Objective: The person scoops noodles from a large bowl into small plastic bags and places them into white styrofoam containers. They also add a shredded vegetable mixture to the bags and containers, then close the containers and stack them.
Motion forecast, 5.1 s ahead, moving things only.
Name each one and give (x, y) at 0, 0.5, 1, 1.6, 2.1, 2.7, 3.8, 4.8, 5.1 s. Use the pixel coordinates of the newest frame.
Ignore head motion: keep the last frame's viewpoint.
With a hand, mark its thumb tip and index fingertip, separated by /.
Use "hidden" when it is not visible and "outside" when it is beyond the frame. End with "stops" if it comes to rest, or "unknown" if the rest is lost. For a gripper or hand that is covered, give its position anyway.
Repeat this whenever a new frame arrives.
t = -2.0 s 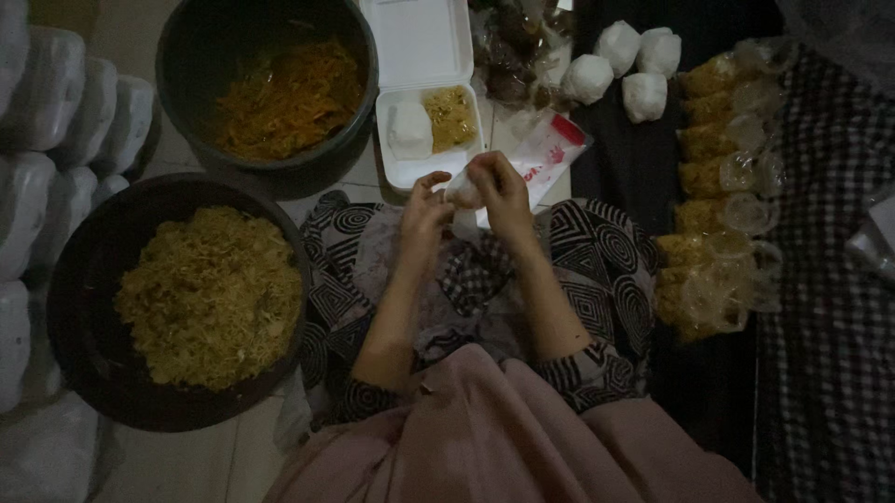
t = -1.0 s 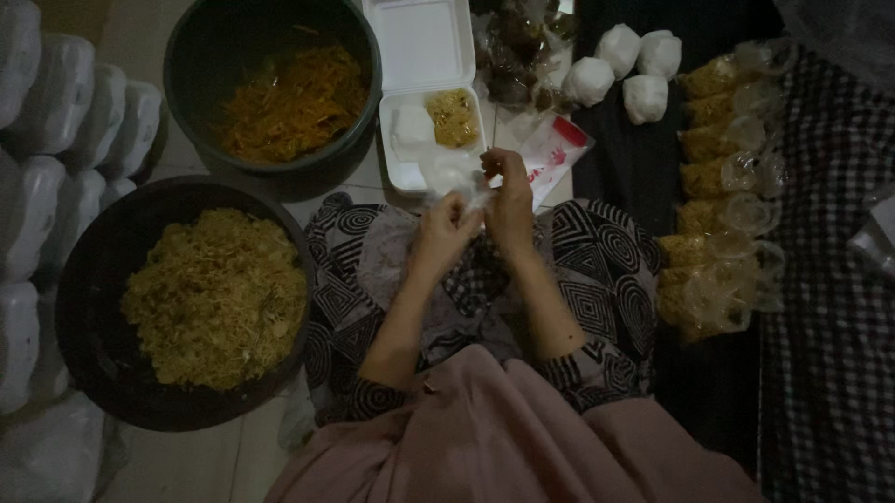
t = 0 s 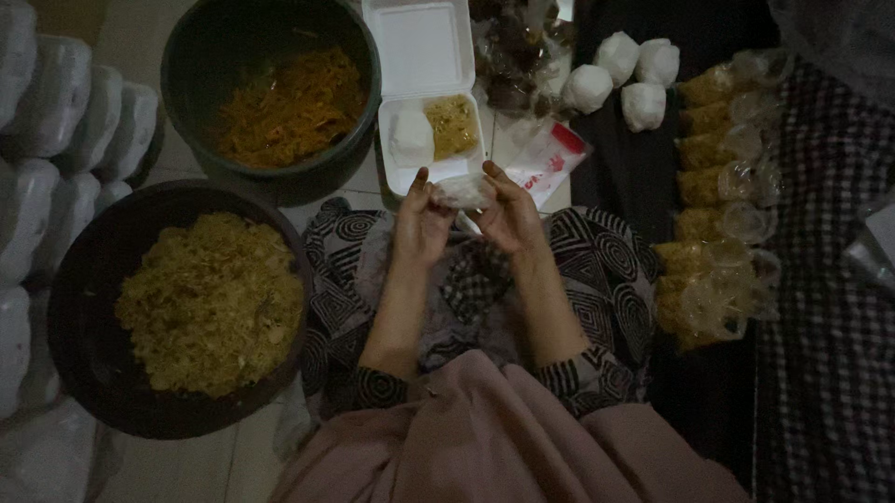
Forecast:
small clear plastic bag: (463, 194) (457, 199) (463, 193) (460, 188) (465, 188) (447, 190) (262, 140) (272, 123) (297, 153)
left hand: (425, 182)/(428, 166) (442, 194)/(428, 181) (459, 201)/(455, 182) (453, 189)/(441, 178) (456, 200)/(440, 184) (437, 220)/(433, 187) (275, 172)/(258, 128) (277, 126)/(257, 94) (288, 163)/(290, 161)
right hand: (493, 176)/(484, 162) (464, 188)/(478, 178) (483, 200)/(463, 174) (472, 186)/(467, 189) (474, 198)/(465, 196) (458, 210)/(453, 178) (303, 116)/(298, 104) (336, 89)/(339, 82) (322, 93)/(334, 91)

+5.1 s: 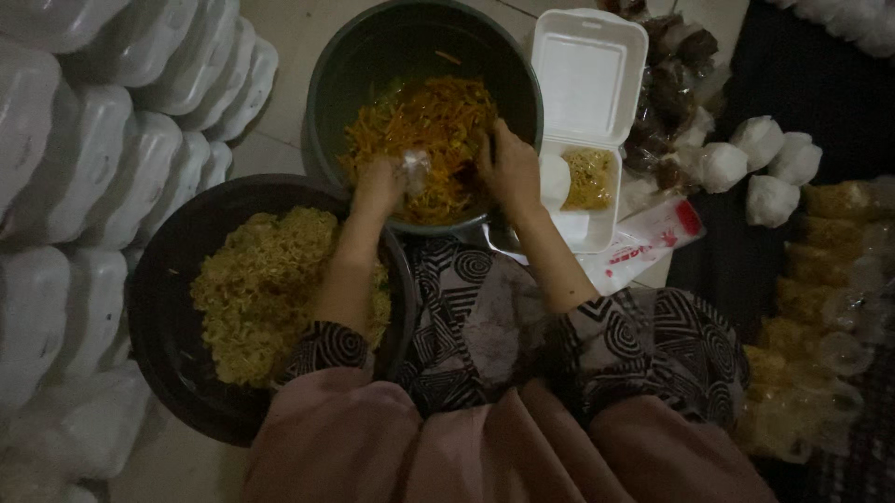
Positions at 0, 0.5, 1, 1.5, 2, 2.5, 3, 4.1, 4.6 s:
small clear plastic bag: (414, 169) (414, 168) (420, 162) (441, 152) (444, 162) (430, 159) (428, 161) (367, 134) (374, 138)
metal spoon: (475, 161) (471, 170) (466, 163) (488, 170) (487, 180) (536, 155) (490, 174) (459, 148) (482, 117)
left hand: (403, 178)/(403, 173) (408, 177)/(403, 177) (435, 170)/(423, 157) (452, 167)/(433, 136) (460, 175)/(440, 143) (443, 160)/(431, 140) (451, 176)/(435, 154) (371, 141)/(359, 119) (383, 146)/(370, 119)
right hand: (482, 133)/(493, 133) (481, 146)/(486, 144) (488, 157)/(489, 151) (528, 176)/(532, 164) (521, 202)/(518, 190) (606, 172)/(601, 166) (530, 206)/(530, 191) (470, 129)/(466, 142) (530, 84)/(517, 95)

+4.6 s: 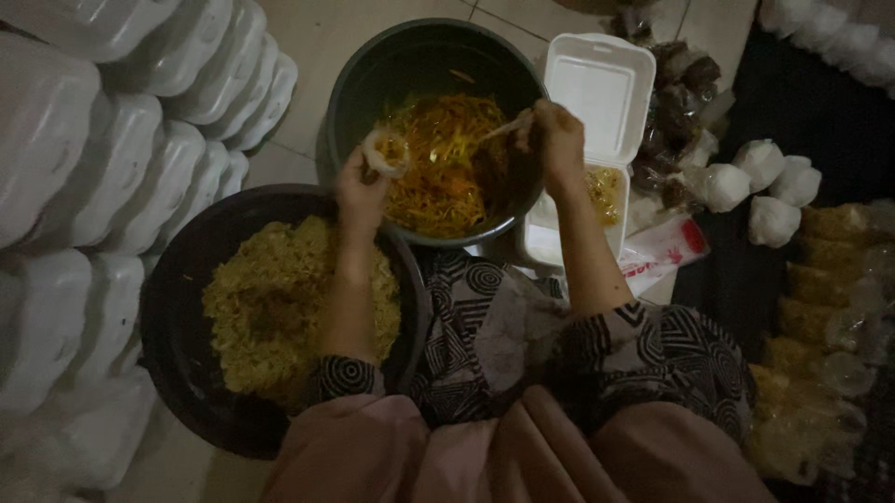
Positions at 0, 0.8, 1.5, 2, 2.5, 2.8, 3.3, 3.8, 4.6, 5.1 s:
small clear plastic bag: (387, 152) (427, 157) (397, 159) (376, 150) (381, 153) (388, 149) (432, 159) (447, 162) (447, 159) (390, 151)
metal spoon: (492, 134) (496, 161) (477, 132) (440, 151) (467, 163) (489, 148) (525, 117) (506, 136) (485, 172) (493, 172)
left hand: (397, 160)/(384, 133) (444, 161)/(415, 138) (405, 163)/(395, 158) (380, 156)/(369, 138) (387, 157)/(376, 140) (388, 158)/(381, 136) (445, 170)/(434, 134) (463, 171)/(440, 154) (457, 173)/(445, 159) (398, 155)/(385, 139)
right hand: (540, 103)/(527, 114) (536, 161)/(531, 150) (538, 116)/(525, 117) (445, 142)/(444, 149) (483, 139)/(475, 153) (524, 116)/(513, 132) (578, 89)/(558, 100) (545, 120)/(539, 120) (518, 185)/(508, 177) (495, 164)/(497, 159)

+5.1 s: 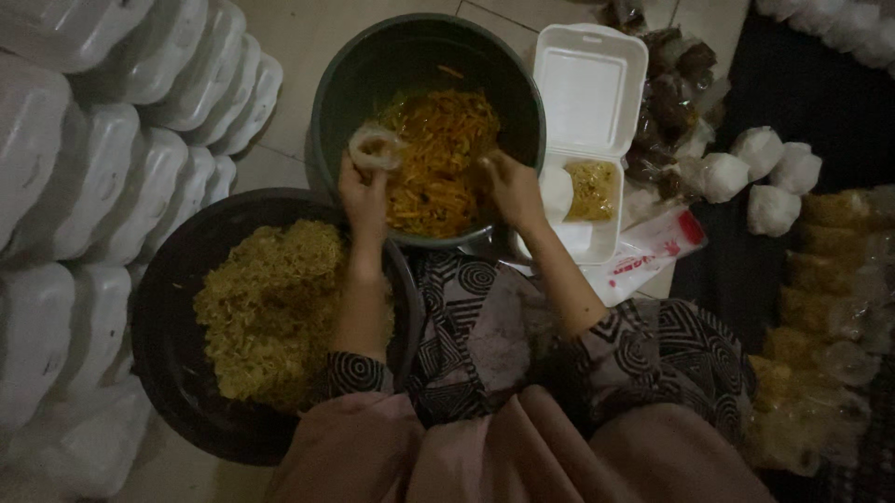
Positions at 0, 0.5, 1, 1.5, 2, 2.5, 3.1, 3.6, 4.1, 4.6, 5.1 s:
small clear plastic bag: (376, 149) (380, 153) (392, 153) (400, 163) (401, 161) (384, 159) (359, 147) (364, 146) (397, 151) (399, 148) (356, 146)
metal spoon: (481, 168) (483, 173) (505, 125) (441, 152) (427, 180) (465, 125) (455, 158) (483, 143) (450, 118) (413, 142) (454, 69)
left hand: (384, 153)/(370, 137) (382, 156)/(375, 135) (400, 162)/(392, 144) (419, 171)/(392, 148) (413, 173)/(395, 152) (385, 164)/(380, 147) (357, 156)/(346, 139) (360, 157)/(350, 138) (398, 162)/(382, 140) (399, 163)/(381, 142) (357, 164)/(337, 146)
right hand: (483, 159)/(485, 154) (501, 145)/(494, 155) (556, 97)/(540, 111) (462, 149)/(465, 140) (453, 209)/(436, 188) (526, 119)/(510, 120) (460, 143)/(458, 159) (520, 109)/(510, 124) (487, 90)/(483, 98) (439, 160)/(430, 145) (479, 74)/(478, 70)

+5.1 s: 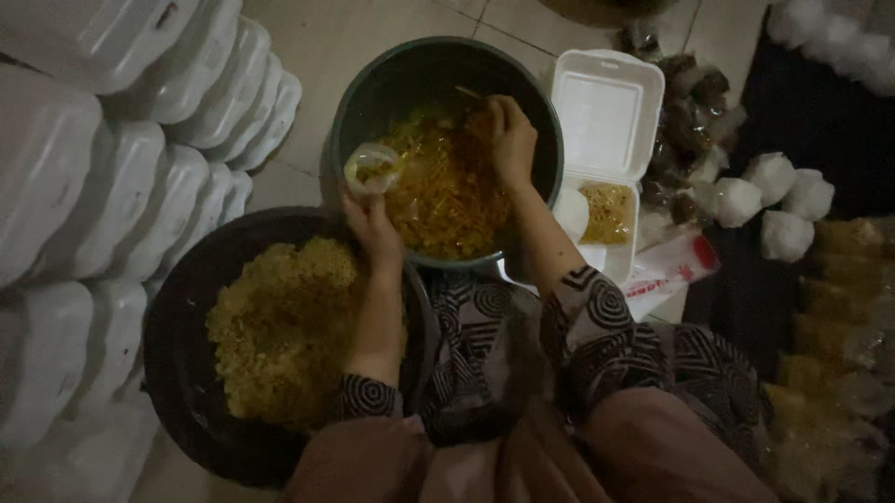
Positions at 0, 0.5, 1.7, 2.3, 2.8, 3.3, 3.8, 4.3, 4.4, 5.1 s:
small clear plastic bag: (373, 169) (368, 177) (429, 165) (459, 179) (543, 201) (684, 263) (763, 299) (722, 322) (687, 296) (764, 292)
metal spoon: (473, 96) (459, 136) (459, 183) (509, 234) (499, 254) (488, 277) stops
left hand: (374, 188)/(355, 169) (368, 188)/(351, 175) (437, 176)/(414, 152) (451, 180)/(449, 163) (531, 194)/(528, 173) (663, 246)/(650, 230) (718, 276)/(721, 262) (674, 340)/(664, 286) (674, 338)/(669, 292) (629, 301)/(620, 251)
right hand: (496, 101)/(496, 97) (479, 125)/(473, 142) (494, 205)/(474, 185) (525, 244)/(519, 223) (576, 215)/(587, 205) (756, 256)/(763, 268) (838, 307)/(855, 317) (832, 295)/(876, 286) (846, 314)/outside (791, 300)/(803, 293)

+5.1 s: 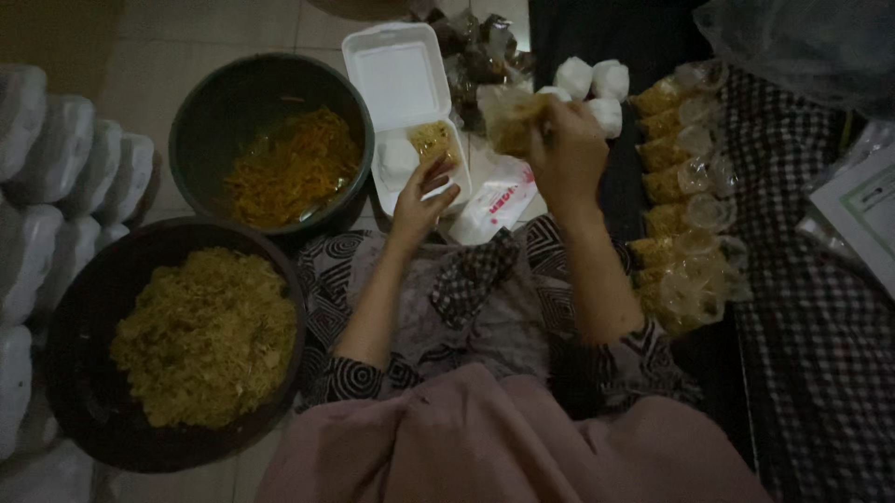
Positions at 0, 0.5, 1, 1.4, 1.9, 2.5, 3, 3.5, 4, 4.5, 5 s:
small clear plastic bag: (513, 122) (508, 158) (503, 177) (502, 187) (490, 205) (488, 193) (464, 209) (454, 224) (397, 220) (276, 170) (215, 174)
metal spoon: (319, 208) (319, 208) (319, 208) (319, 208) (319, 208) (319, 208) (319, 208) (319, 208) (319, 208) (310, 196) (302, 186)
left hand: (457, 188)/(440, 151) (524, 224)/(483, 159) (480, 205)/(484, 181) (476, 216)/(477, 190) (474, 221)/(476, 202) (472, 232)/(460, 200) (460, 209)/(451, 212) (447, 225)/(446, 224) (361, 223)/(379, 218) (246, 171)/(262, 163) (176, 157)/(203, 159)
right hand: (534, 119)/(537, 109) (521, 136)/(526, 123) (544, 116)/(558, 97) (529, 138)/(530, 126) (534, 125)/(514, 117) (519, 133)/(509, 140) (463, 210)/(460, 190) (469, 216)/(467, 219) (435, 183)/(413, 185) (301, 116)/(283, 117) (325, 191)/(323, 189)

